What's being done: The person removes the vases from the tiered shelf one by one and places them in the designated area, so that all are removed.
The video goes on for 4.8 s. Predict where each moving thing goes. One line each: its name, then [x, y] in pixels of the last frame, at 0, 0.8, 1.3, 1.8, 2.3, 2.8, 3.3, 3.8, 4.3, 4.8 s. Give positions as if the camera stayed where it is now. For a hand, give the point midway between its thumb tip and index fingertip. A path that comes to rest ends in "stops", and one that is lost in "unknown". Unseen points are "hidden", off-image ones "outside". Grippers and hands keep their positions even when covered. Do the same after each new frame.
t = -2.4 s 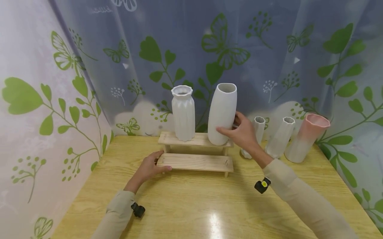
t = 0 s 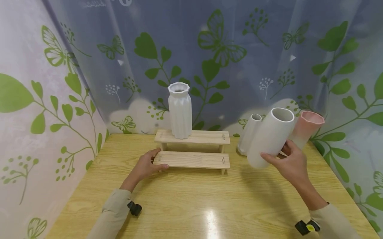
tall smooth white vase: [271, 138] [294, 145] [299, 148] stops
right hand: [264, 144] [286, 148] [293, 151] [291, 151] [293, 152] [296, 153] [303, 158] [296, 157] [273, 148] [248, 141]

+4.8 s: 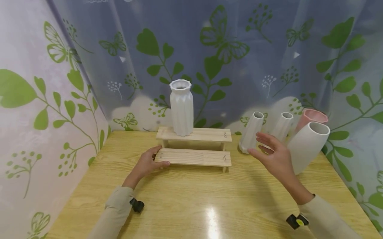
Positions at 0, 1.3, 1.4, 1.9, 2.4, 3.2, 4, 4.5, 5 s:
ribbed white vase with scalloped rim: [182, 108] [182, 108] [182, 108] [182, 108] [182, 109] [182, 109] [196, 109] [207, 114] [222, 119]
right hand: [250, 139] [198, 120] [196, 119] [188, 115] [185, 115] [184, 115] [197, 117] [206, 122] [219, 128]

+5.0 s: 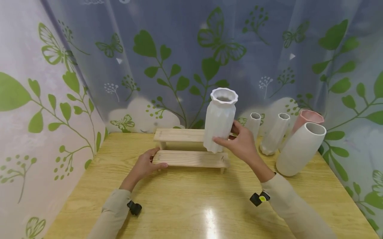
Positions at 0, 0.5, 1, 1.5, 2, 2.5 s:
ribbed white vase with scalloped rim: [220, 120] [235, 127] [250, 135] [258, 143] [259, 147] [260, 148]
right hand: [217, 129] [232, 136] [244, 142] [251, 148] [255, 151] [255, 152]

